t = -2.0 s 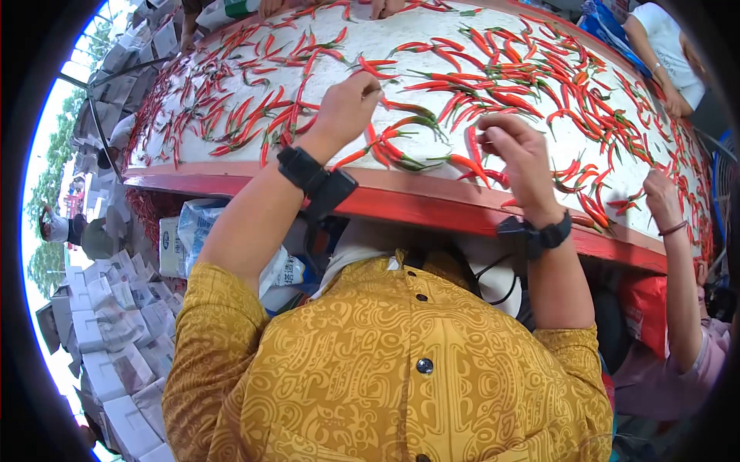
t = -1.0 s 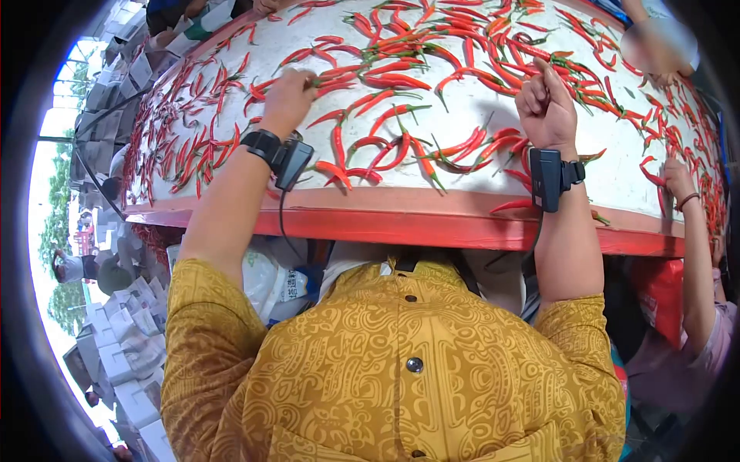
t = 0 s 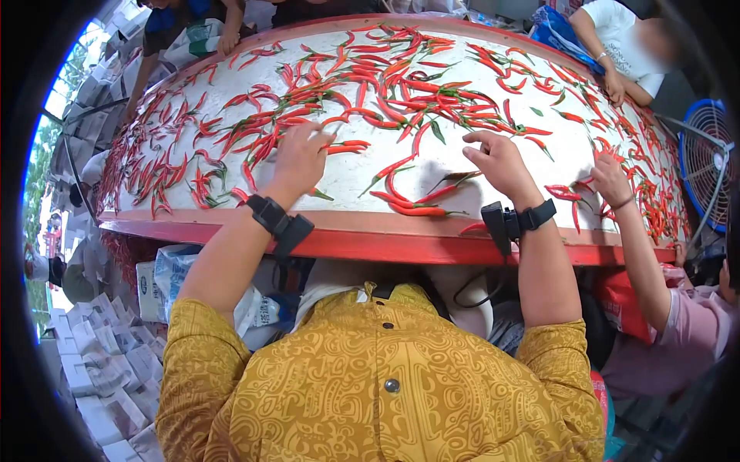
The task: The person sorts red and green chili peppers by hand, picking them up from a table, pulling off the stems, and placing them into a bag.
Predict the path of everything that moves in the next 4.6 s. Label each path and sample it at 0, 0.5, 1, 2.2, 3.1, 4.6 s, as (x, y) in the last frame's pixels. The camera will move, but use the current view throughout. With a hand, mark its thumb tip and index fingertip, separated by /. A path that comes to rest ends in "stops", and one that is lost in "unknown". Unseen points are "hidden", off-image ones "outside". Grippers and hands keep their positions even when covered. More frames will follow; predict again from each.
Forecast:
bunch of green stems and leaves: hidden hidden hidden (621, 195) (655, 212) (671, 219)
green leaf: (438, 132) (438, 132) (426, 133) (585, 196) hidden hidden
left hand: (328, 148)/(334, 142) (384, 94)/(380, 92) (439, 131)/(439, 123) (600, 203)/(596, 193) (635, 217)/(633, 213) (671, 214)/(672, 209)
right hand: (466, 151)/(468, 140) (509, 127)/(504, 122) (546, 141)/(541, 135) (623, 186)/(616, 187) (664, 199)/(663, 207) (675, 204)/(670, 209)

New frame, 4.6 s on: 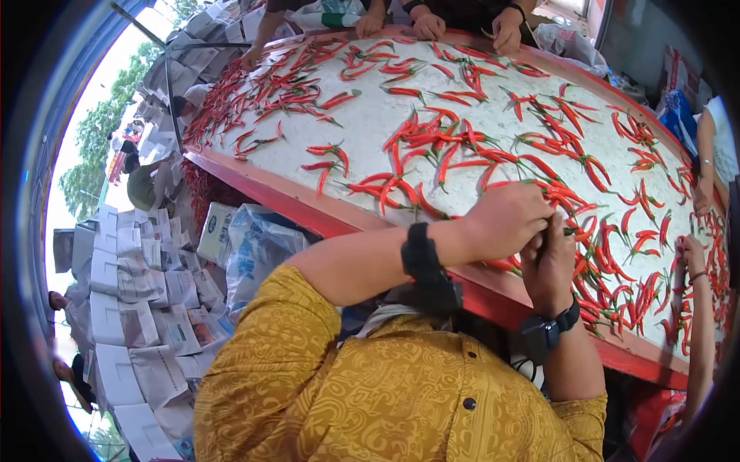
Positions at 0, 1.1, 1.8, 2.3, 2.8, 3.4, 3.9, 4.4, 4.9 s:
bunch of green stems and leaves: (541, 240) (664, 305) (683, 326) (700, 332) (712, 329) (716, 327) hidden (712, 350) hidden
thin red chili pepper: hidden hidden hidden hidden hidden hidden (694, 273) (702, 364) (706, 356)
left hand: (537, 226)/(548, 217) (510, 207)/(513, 190) (536, 212)/(525, 200) (643, 269)/(648, 256) (681, 274)/(683, 264) (668, 209)/(664, 202) (704, 260)/(703, 254) (713, 348)/(712, 344) (710, 353)/(709, 345)
right hand: (562, 209)/(540, 216) (676, 289)/(664, 293) (693, 311)/(682, 322) (707, 322)/(708, 314) (719, 320)/(717, 324) (720, 319)/(718, 323) unknown

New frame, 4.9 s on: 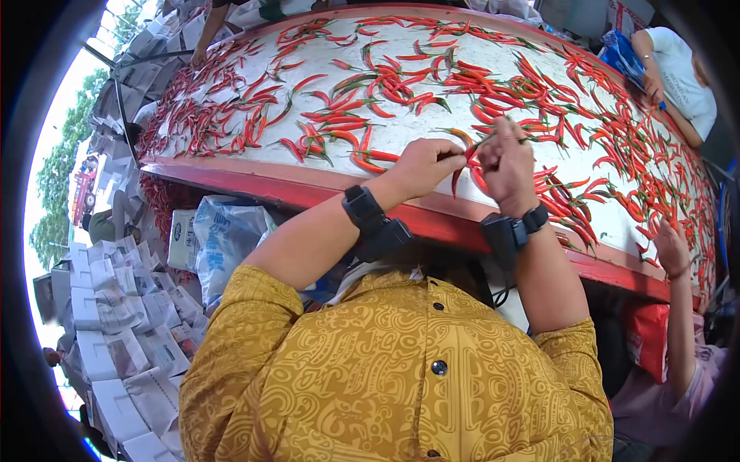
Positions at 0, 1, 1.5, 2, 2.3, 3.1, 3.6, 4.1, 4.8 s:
bunch of green stems and leaves: (499, 152) (598, 209) (621, 221) (649, 229) (661, 241) (680, 255) (691, 260) (698, 265) (707, 275)
red chili pepper with green stem: hidden hidden hidden hidden hidden hidden (644, 256) (639, 228) (625, 225)
left hand: (463, 165)/(462, 156) (378, 107)/(368, 110) (590, 211)/(591, 204) (556, 169)/(553, 154) (452, 135)/(448, 127) (599, 231)/(599, 219) (650, 262)/(654, 251) (637, 220)/(636, 211) (627, 206)/(624, 196)
right hand: (505, 120)/(504, 127) (603, 179)/(596, 190) (628, 196)/(619, 196) (660, 211)/(653, 208) (670, 220)/(666, 214) (689, 237)/(686, 241) (699, 244)/(697, 239) (704, 251)/(703, 248) (713, 261)/(712, 257)

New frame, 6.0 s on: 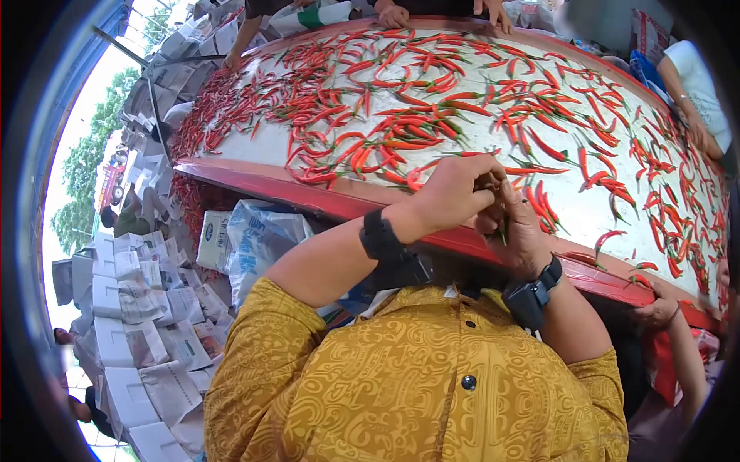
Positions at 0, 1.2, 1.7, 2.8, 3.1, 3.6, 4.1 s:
bunch of green stems and leaves: (503, 222) (659, 245) (672, 262) (700, 276) (703, 280) (708, 286) (715, 293)
left hand: (490, 191)/(497, 174) (568, 153)/(558, 141) (674, 234)/(673, 232) (543, 230)/(533, 219) (531, 200)/(519, 195) (534, 204)/(525, 195) (630, 204)/(623, 186)
right hand: (513, 178)/(491, 178) (674, 217)/(666, 219) (677, 238)/(670, 219) (711, 252)/(706, 266) (714, 258)/(709, 271) (718, 266)/(714, 278) (725, 273)/(721, 284)

